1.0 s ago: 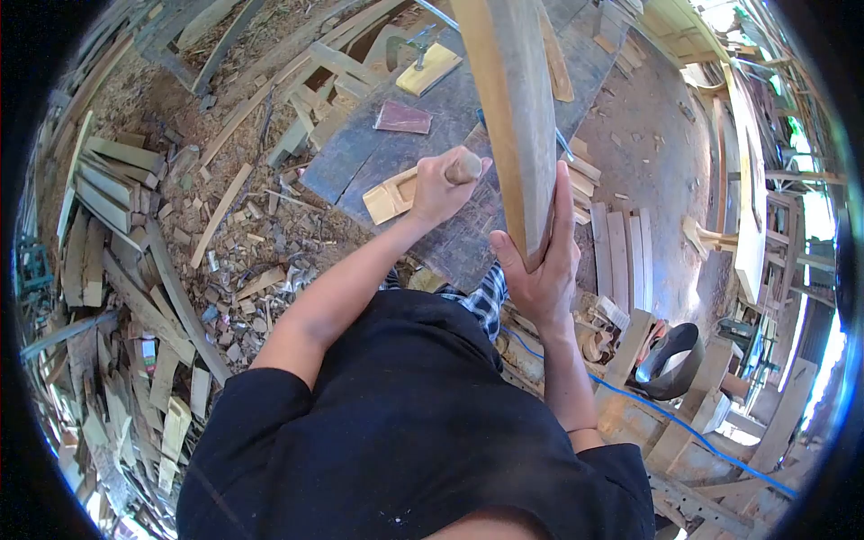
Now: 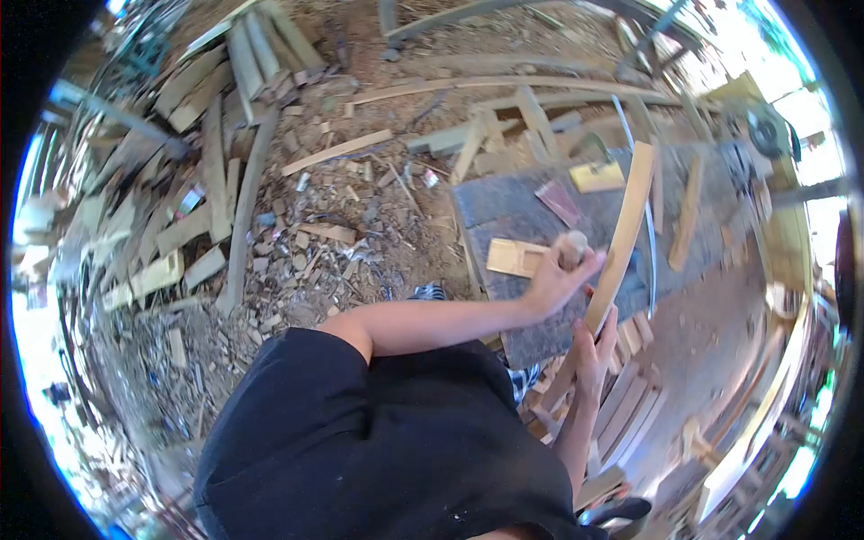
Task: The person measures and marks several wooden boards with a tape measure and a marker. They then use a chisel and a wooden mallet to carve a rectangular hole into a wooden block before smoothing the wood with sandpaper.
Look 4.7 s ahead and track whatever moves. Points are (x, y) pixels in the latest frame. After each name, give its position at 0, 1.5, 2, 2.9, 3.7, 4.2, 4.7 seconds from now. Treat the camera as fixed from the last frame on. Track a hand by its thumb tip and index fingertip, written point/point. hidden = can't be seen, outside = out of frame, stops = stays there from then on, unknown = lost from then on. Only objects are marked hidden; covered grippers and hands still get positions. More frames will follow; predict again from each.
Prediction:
long wooden board: (610, 277) (546, 228) (593, 279) (594, 293) (593, 304) stops
wooden-handled chisel: (572, 252) (585, 273) stops
right hand: (576, 323)/(591, 297) (532, 261)/(539, 246) (576, 294)/(580, 287) (575, 305)/(583, 297) (575, 318)/(583, 310) stops

